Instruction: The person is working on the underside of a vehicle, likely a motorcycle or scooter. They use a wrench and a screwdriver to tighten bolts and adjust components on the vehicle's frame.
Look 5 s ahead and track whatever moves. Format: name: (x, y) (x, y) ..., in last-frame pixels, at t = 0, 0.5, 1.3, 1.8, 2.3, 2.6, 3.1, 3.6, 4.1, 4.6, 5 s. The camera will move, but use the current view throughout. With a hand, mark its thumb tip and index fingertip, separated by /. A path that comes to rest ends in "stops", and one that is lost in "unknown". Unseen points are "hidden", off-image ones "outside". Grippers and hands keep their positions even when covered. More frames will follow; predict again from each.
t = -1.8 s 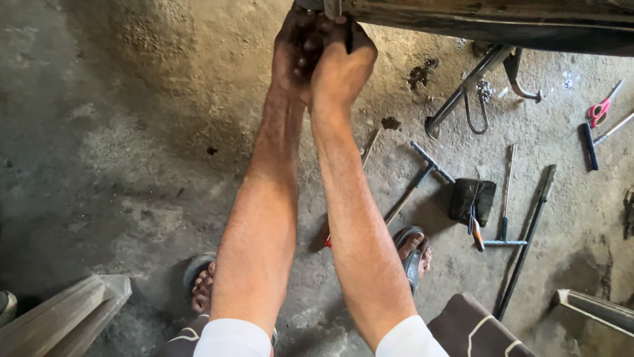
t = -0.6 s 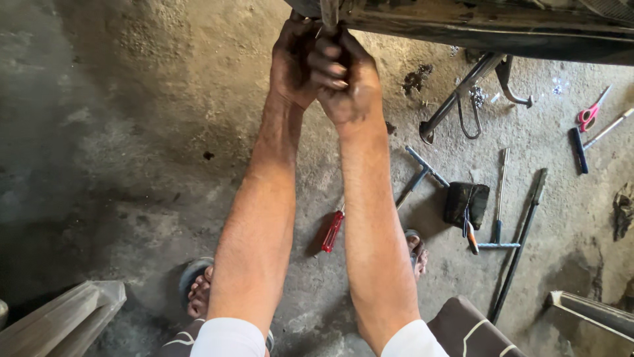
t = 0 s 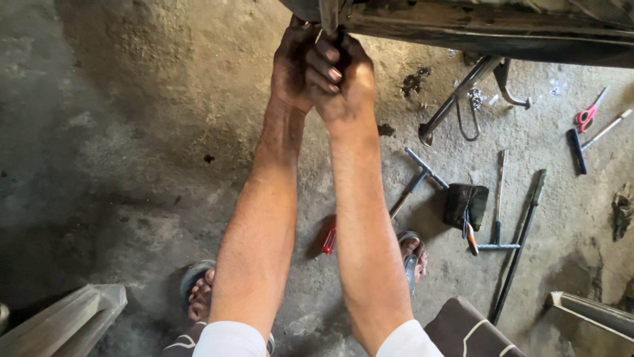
left hand: (305, 31)/(315, 7) (304, 28)/(310, 6) (299, 37)/(312, 19) (302, 44)/(313, 15) (300, 42)/(313, 17) (301, 46)/(311, 16) (299, 45)/(312, 23) (299, 35)/(309, 19) (295, 47)/(311, 31) (292, 51)/(305, 38) (296, 46)/(305, 35)
right hand: (339, 32)/(329, 33) (332, 36)/(314, 38) (335, 42)/(324, 42) (329, 52)/(328, 42) (330, 48)/(326, 47) (326, 55)/(323, 48) (327, 50)/(328, 52) (326, 52)/(308, 57) (317, 66)/(312, 51) (321, 59)/(319, 55) (320, 60)/(302, 65)

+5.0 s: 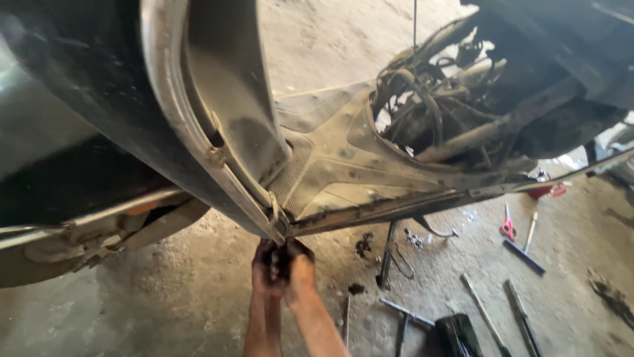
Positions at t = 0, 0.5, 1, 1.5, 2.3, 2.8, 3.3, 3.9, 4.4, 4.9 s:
red-handled screwdriver: (347, 329) (347, 329) (347, 329) (347, 329) (355, 355) (324, 292) (320, 299) (320, 307) (309, 306) (310, 310)
left hand: (271, 238)/(275, 230) (274, 238)/(280, 230) (271, 236)/(277, 223) (275, 233)/(288, 244) (266, 231)/(272, 222) (301, 240)/(307, 235) (300, 237)/(306, 233) (303, 231)/(302, 231) (295, 224)/(292, 228) (295, 226)/(295, 233)
right hand: (288, 242)/(277, 248) (288, 240)/(285, 239) (289, 237)/(288, 235) (303, 244)/(293, 254) (349, 352)/(356, 343) (325, 313)/(321, 300) (322, 315)/(313, 299) (342, 334)/(330, 343) (325, 340)/(325, 336) (323, 336)/(321, 332)

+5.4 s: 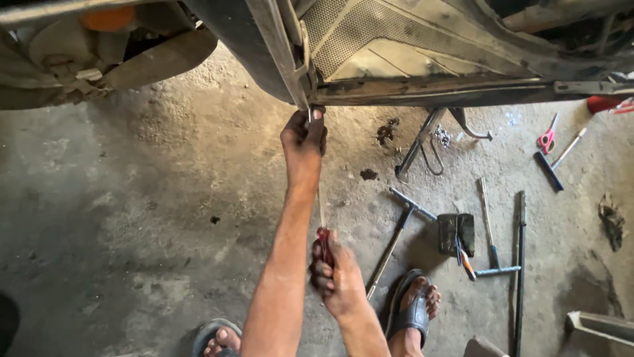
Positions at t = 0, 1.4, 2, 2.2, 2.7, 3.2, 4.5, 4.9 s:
red-handled screwdriver: (320, 206) (316, 208) (314, 204) (313, 212) (308, 211) (306, 210) (317, 203) (317, 204)
left hand: (320, 112)/(326, 115) (318, 116)/(321, 118) (319, 112)/(318, 121) (316, 115)/(316, 124) (318, 118)/(317, 126) (312, 118)/(308, 130) (311, 118)/(308, 117) (308, 120)/(304, 113)
right hand: (336, 232)/(320, 250) (328, 226)/(310, 245) (317, 234)/(312, 239) (325, 236)/(312, 259) (316, 235)/(306, 243) (327, 234)/(308, 247) (332, 235)/(325, 237) (331, 233)/(317, 254)

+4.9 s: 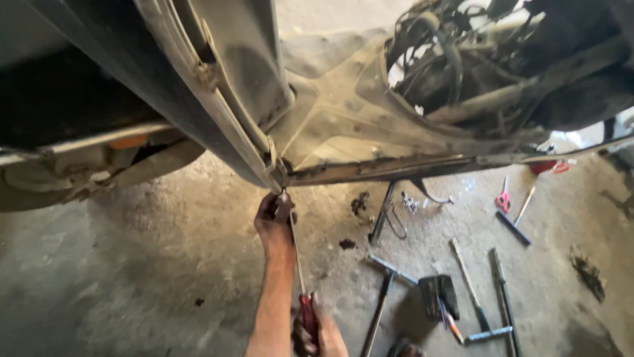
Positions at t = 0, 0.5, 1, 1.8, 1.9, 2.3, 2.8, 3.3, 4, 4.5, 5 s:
red-handled screwdriver: (299, 272) (300, 267) (302, 265) (319, 311) (325, 310) (332, 303) stops
dusty rubber floor mat: (339, 101) (339, 101) (339, 101) (339, 101) (339, 101) (367, 124) (369, 118) (345, 109) (339, 137) (351, 129) (370, 126)
left hand: (286, 199)/(283, 193) (287, 198)/(286, 190) (287, 199)/(286, 191) (306, 177)/(270, 179) (311, 189)/(282, 190) (337, 159)/(341, 142) (330, 156)/(335, 150) (332, 184)/(305, 181) (325, 167)/(294, 171) (340, 207)/(323, 151) (342, 203)/(323, 161)
right hand: (316, 299)/(304, 322) (313, 300)/(301, 309) (304, 301)/(314, 288) (325, 344)/(332, 330) (331, 339)/(342, 325) (360, 256)/(371, 247) (370, 141)/(373, 133) (365, 129)/(371, 124) (372, 143)/(369, 132) (371, 136)/(377, 132) (407, 149)/(415, 139)

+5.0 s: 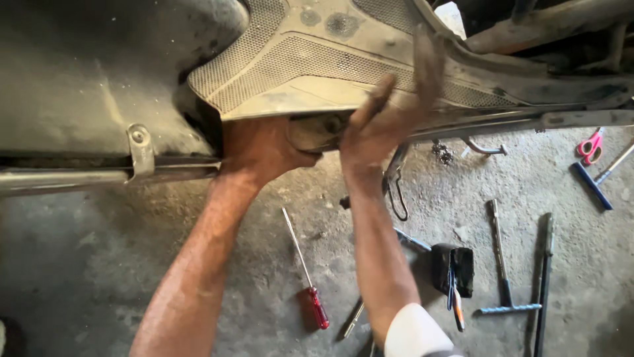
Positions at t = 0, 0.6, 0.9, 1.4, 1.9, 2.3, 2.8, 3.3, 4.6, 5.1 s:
dusty rubber floor mat: (342, 55) (334, 59) (333, 56) (356, 76) (349, 50) (344, 52) (341, 51) (347, 52) (355, 47) (358, 47)
small metal bolt: hidden hidden hidden hidden hidden (375, 157) (343, 130) (337, 125) stops
right hand: (416, 99)/(435, 83) (406, 118)/(417, 110) (402, 95)/(414, 84) (325, 227)/(332, 217) (339, 195)/(336, 194) (375, 156)/(376, 156) (347, 135)/(348, 122) (342, 121)/(347, 123) (347, 128)/(337, 115) (346, 129)/(338, 120)

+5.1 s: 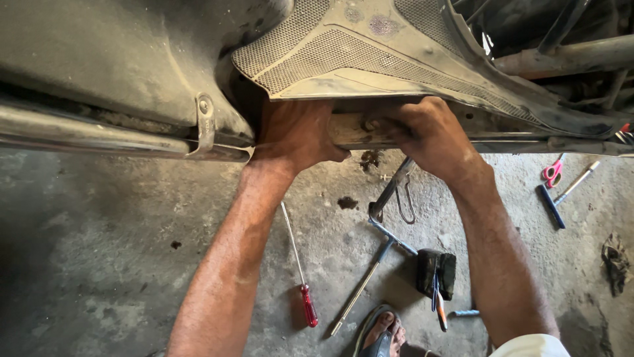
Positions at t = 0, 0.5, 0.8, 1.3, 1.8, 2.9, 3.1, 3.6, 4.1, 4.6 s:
dusty rubber floor mat: (376, 50) (374, 50) (374, 49) (376, 51) (376, 48) (391, 19) (390, 41) (386, 92) (394, 59) (392, 60)
T-handle socket wrench: (364, 283) (364, 283) (364, 283) (364, 283) (364, 283) (364, 283) (364, 283) (364, 283) (351, 280) outside
left hand: (338, 158)/(327, 93) (340, 159)/(329, 91) (339, 160)/(327, 93) (341, 161)/(330, 92) (340, 160)/(329, 92) (360, 135)/(354, 105) (350, 122)/(345, 111) (353, 120)/(342, 112) (355, 115)/(348, 121) (339, 126)/(348, 117)
right hand: (379, 127)/(373, 117) (381, 132)/(374, 122) (380, 132)/(376, 122) (378, 129)/(376, 127) (382, 133)/(376, 128) (375, 111)/(376, 98) (361, 116)/(370, 100) (388, 273)/(394, 269) (370, 243)/(382, 246) (623, 286)/(598, 269)

